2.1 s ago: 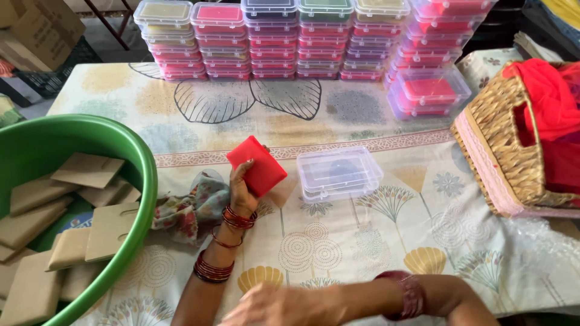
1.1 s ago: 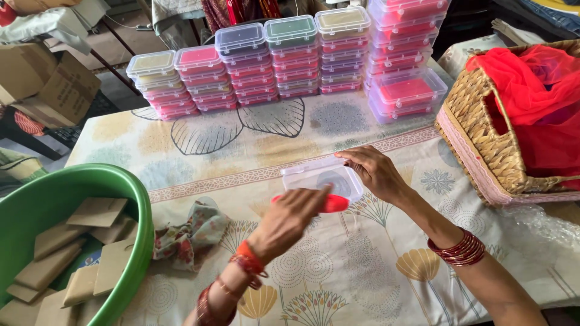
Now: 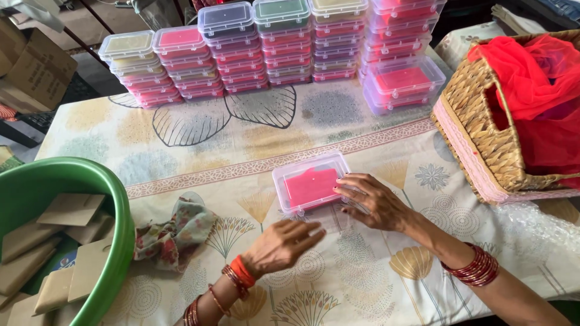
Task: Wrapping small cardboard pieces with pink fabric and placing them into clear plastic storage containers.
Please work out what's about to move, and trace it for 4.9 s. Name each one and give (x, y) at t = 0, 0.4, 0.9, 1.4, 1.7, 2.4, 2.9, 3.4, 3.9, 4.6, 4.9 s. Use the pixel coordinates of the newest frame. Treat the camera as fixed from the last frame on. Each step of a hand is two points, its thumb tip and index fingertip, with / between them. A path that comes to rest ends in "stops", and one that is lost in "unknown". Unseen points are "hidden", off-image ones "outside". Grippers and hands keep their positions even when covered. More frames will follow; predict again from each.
pink fabric-wrapped piece: (312, 187) (312, 187) (312, 187) (312, 183) (344, 109) (406, 70) (403, 69) (409, 70) stops
clear plastic lidded container: (313, 185) (314, 183) (313, 184) (316, 184) (345, 109) (409, 72) stops
left hand: (309, 241)/(324, 230) (288, 198)/(275, 167) (288, 199)/(273, 170) (266, 187)/(256, 166) (261, 185)/(262, 172) (267, 185)/(275, 182) (266, 186)/(274, 182) (268, 185)/(276, 181) (276, 186)/(281, 181) (236, 211)/(212, 196) (216, 210)/(194, 198)
right hand: (344, 211)/(334, 189) (346, 204)/(335, 190) (336, 209)/(334, 190) (326, 203)/(313, 198) (363, 117)/(355, 118) (432, 83)/(420, 71) (427, 82)/(419, 71) (365, 120)/(354, 113) (342, 140)/(326, 131) (218, 203)/(189, 206) (130, 266)/(84, 267)

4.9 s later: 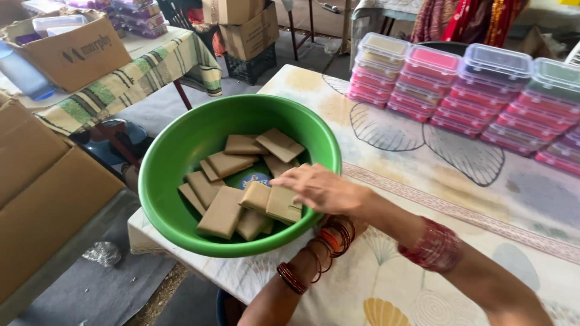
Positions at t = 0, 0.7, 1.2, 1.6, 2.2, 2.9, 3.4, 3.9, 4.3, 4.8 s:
floral cloth rag: hidden hidden hidden (301, 200) (568, 263) (532, 243) (539, 244) (522, 219) (528, 210) (531, 224)
thick brown cardboard piece: (256, 197) (238, 174) (480, 198) (524, 261) hidden hidden outside stops
flat slotted cardboard piece: hidden hidden (457, 190) (489, 244) (482, 250) (474, 256) (494, 237) (481, 215) (476, 215) (483, 220)
left hand: (361, 204)/(348, 182) (365, 211)/(354, 183) (348, 202)/(339, 196) (331, 190)/(325, 189) (558, 227)/(558, 197) (479, 280)/(494, 225) (493, 267)/(492, 199) (464, 200)/(501, 203) (474, 210)/(490, 208) (476, 214)/(498, 219)
right hand: (296, 202)/(272, 181) (238, 207)/(219, 163) (437, 203)/(474, 152) (477, 245)/(498, 219) (544, 251)/(562, 217) (501, 268)/(511, 238) (536, 262)/(533, 246) (504, 244)/(513, 219) (495, 228)/(514, 206) (495, 238)/(517, 213)

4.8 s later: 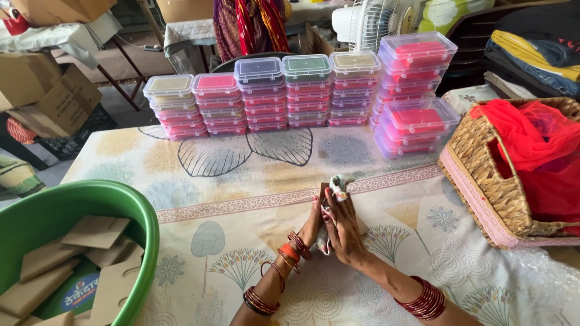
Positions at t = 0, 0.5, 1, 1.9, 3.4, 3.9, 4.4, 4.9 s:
floral cloth rag: (335, 197) (339, 212) (333, 207) (326, 207) (346, 196) (356, 189) (348, 190) (348, 193)
flat slotted cardboard piece: (324, 199) (332, 207) (328, 203) (333, 202) (337, 218) (341, 218) (335, 219) (335, 219)
left hand: (315, 199)/(336, 190) (326, 205)/(342, 192) (322, 204)/(337, 197) (322, 211)/(335, 205) (330, 215)/(347, 209) (316, 225)/(331, 212) (323, 222)/(335, 212) (311, 223)/(326, 211)
right hand: (328, 217)/(331, 189) (334, 216)/(352, 192) (332, 218)/(334, 198) (319, 221)/(323, 204) (335, 210)/(344, 187) (345, 202)/(349, 183) (341, 205)/(344, 185) (343, 208)/(345, 186)

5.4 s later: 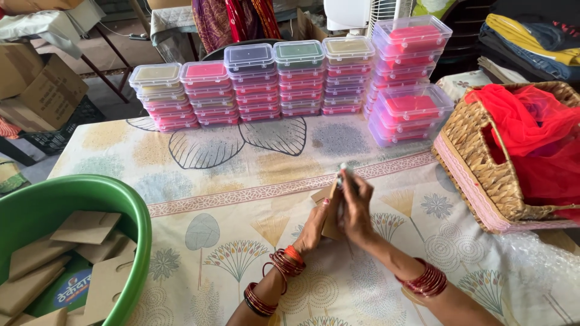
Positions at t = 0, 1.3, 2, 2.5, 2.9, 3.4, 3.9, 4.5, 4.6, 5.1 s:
floral cloth rag: (344, 180) (328, 197) (345, 186) (348, 184) (350, 179) (339, 183) (344, 182) (335, 190) (326, 198) (333, 196)
flat slotted cardboard piece: (333, 208) (332, 195) (332, 208) (333, 208) (337, 208) (335, 206) (347, 197) (335, 182) (333, 185) (340, 190)
left hand: (327, 204)/(342, 207) (319, 213)/(317, 194) (323, 202)/(339, 208) (324, 202)/(340, 199) (325, 202)/(341, 208) (322, 205)/(334, 197) (341, 191)/(343, 176) (327, 190)/(340, 189) (321, 193)/(336, 192) (323, 202)/(340, 200)
right hand: (340, 197)/(341, 176) (320, 215)/(321, 195) (343, 199)/(345, 174) (344, 197)/(347, 174) (341, 198)/(347, 175) (332, 199)/(336, 176) (333, 188)/(341, 168) (333, 209)/(331, 190) (327, 215)/(324, 195) (330, 213)/(327, 193)

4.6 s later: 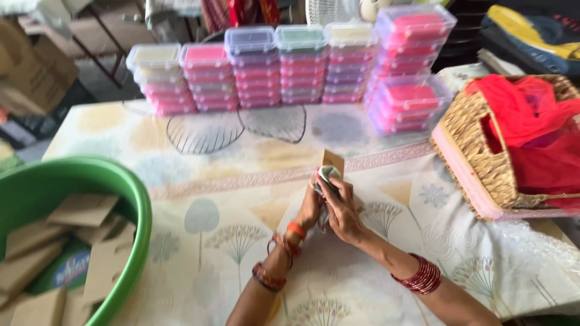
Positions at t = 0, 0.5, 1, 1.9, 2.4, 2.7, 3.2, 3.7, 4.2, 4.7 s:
floral cloth rag: (325, 181) (333, 179) (330, 176) (322, 180) (321, 185) (344, 168) (345, 167) (343, 170) (344, 170) (338, 177)
flat slotted cardboard piece: (333, 168) (340, 174) (328, 178) (322, 173) (320, 173) (336, 192) (331, 187) stops
left hand: (320, 176)/(335, 175) (322, 185)/(339, 183) (322, 185)/(335, 182) (315, 184)/(333, 187) (314, 184)/(328, 185) (327, 187)/(338, 184) (325, 187)/(334, 185) stops
right hand: (326, 198)/(324, 177) (330, 196)/(327, 176) (322, 197)/(320, 178) (330, 194)/(323, 176) (326, 200)/(317, 184) (347, 182)/(348, 159) (342, 184)/(345, 161) (341, 189)/(344, 165) (342, 188)/(347, 163) (339, 193)/(341, 170)

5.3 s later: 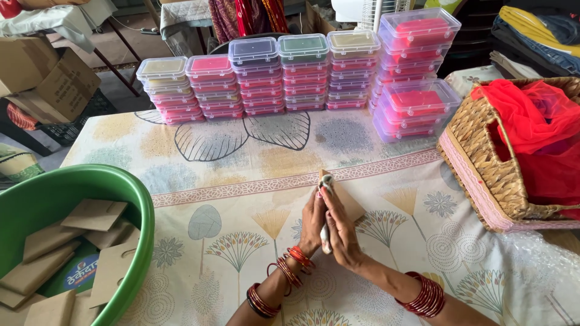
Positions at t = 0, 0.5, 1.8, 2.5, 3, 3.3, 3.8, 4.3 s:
floral cloth rag: (325, 195) (326, 195) (328, 187) (313, 189) (326, 191) (351, 172) stops
flat slotted cardboard piece: (324, 185) (324, 189) (285, 177) (321, 184) (326, 185) (340, 198) stops
left hand: (323, 197)/(332, 190) (325, 198)/(334, 193) (264, 178)/(286, 168) (298, 194)/(319, 185) (313, 200)/(328, 179) (328, 205)/(336, 176) (329, 206)/(334, 181) (324, 207)/(331, 186)
right hand: (334, 209)/(331, 188) (336, 207)/(332, 185) (326, 203)/(321, 194) (320, 212)/(316, 200) (328, 210)/(328, 193) (349, 190)/(355, 170) (346, 190)/(353, 170) (351, 188)/(353, 167)

